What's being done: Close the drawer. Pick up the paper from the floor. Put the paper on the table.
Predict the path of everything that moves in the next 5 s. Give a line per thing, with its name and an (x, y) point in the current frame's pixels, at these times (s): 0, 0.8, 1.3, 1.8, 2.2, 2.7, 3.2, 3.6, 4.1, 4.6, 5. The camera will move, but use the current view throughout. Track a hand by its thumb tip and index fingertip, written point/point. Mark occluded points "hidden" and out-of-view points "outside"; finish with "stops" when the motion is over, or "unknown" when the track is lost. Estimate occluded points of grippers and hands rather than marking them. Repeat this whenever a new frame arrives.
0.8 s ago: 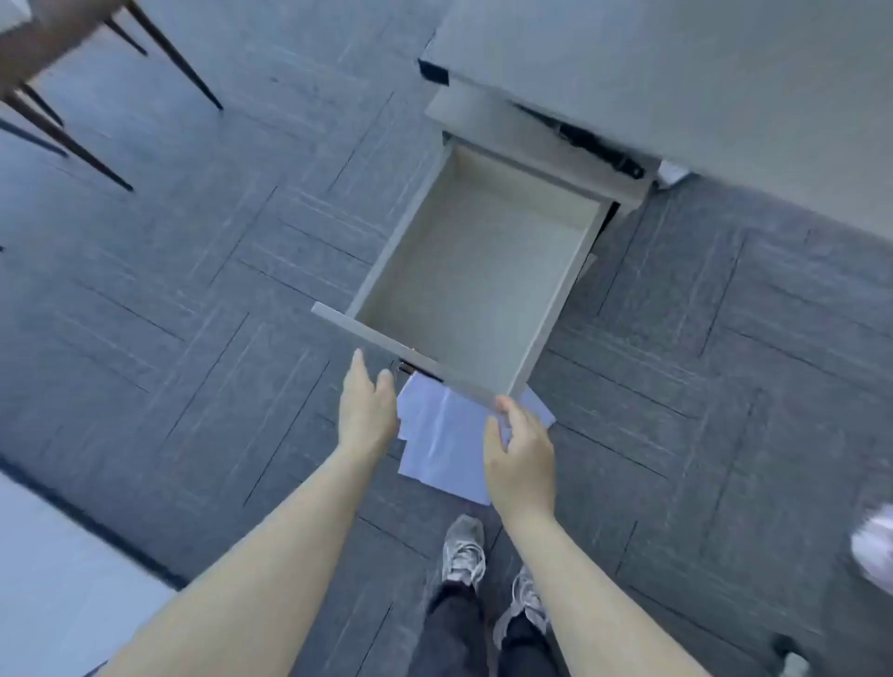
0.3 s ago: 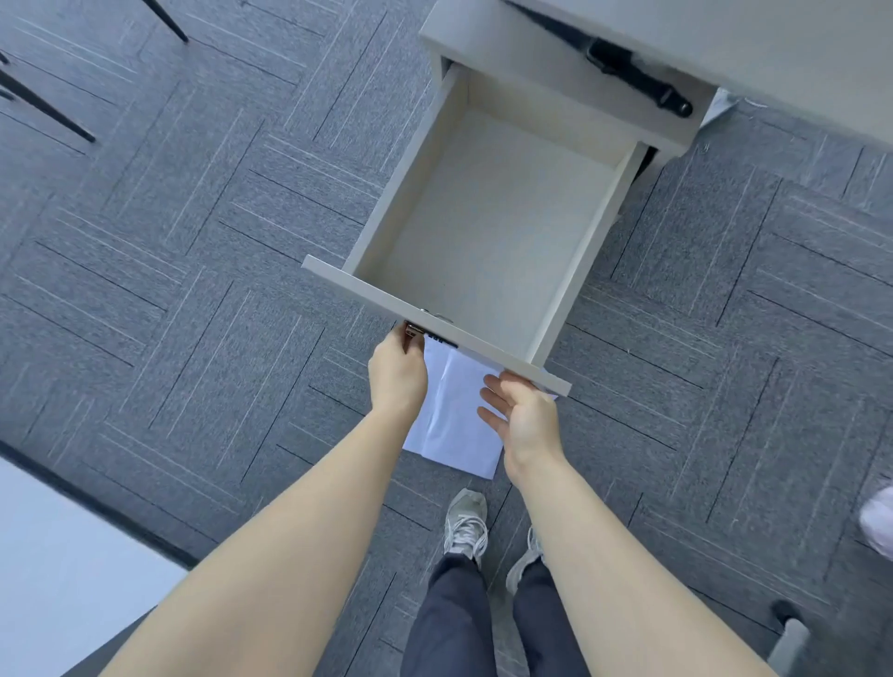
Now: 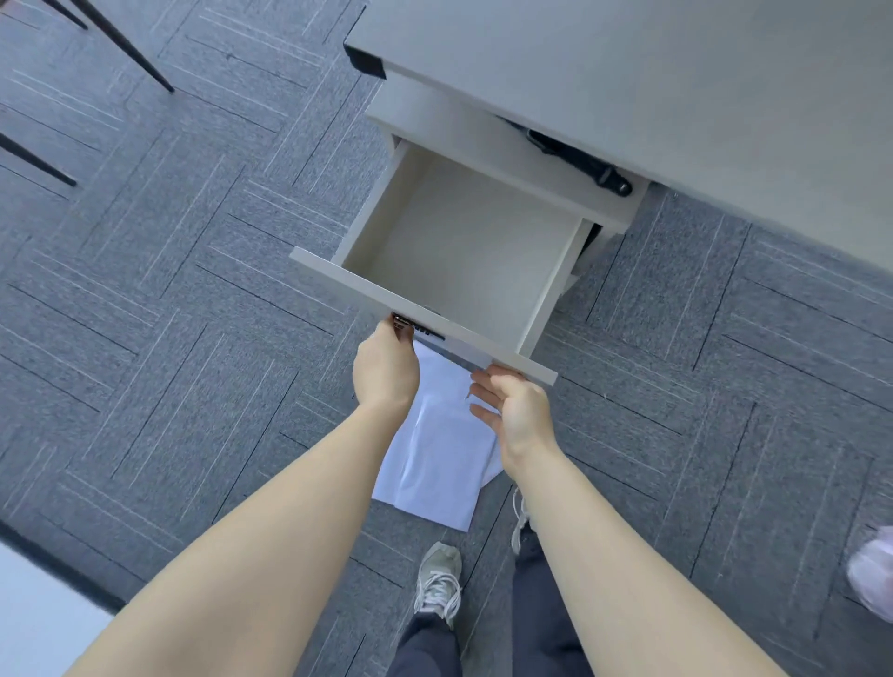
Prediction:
grey drawer with combination lock: (444, 272) (506, 207) (498, 211) (506, 212) stops
stack of white paper sheets: (440, 444) (440, 444) (440, 444) (440, 444) (446, 436) (446, 441) (434, 440) (431, 443) (422, 343) hidden outside
left hand: (399, 324)/(401, 337) (470, 199)/(457, 205) (472, 190)/(478, 212) (364, 412)/(367, 428) (387, 417)/(376, 407) (407, 423)/(384, 413) (407, 426)/(396, 416) (406, 431)/(397, 421) (373, 391)/(374, 374) unknown
right hand: (492, 379)/(482, 368) (560, 245)/(555, 227) (555, 243)/(550, 234) (478, 433)/(485, 420) (483, 451)/(497, 462) (487, 456)/(508, 466) (452, 447)/(459, 445) (444, 447)/(447, 437) (439, 401)/(435, 411) unknown

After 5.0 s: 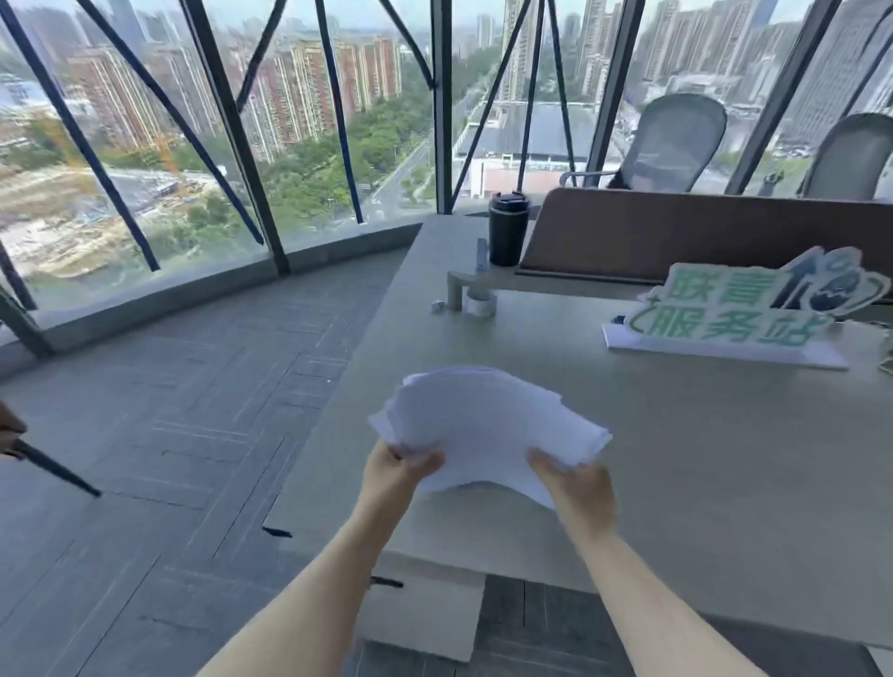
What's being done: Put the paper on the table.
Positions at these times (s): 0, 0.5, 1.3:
stack of white paper sheets: (486, 430) (490, 380) (413, 382)
left hand: (444, 455)/(433, 432) (450, 406)/(443, 405) (366, 372)/(374, 366)
right hand: (530, 453)/(535, 458) (536, 400)/(540, 407) (441, 377)/(458, 381)

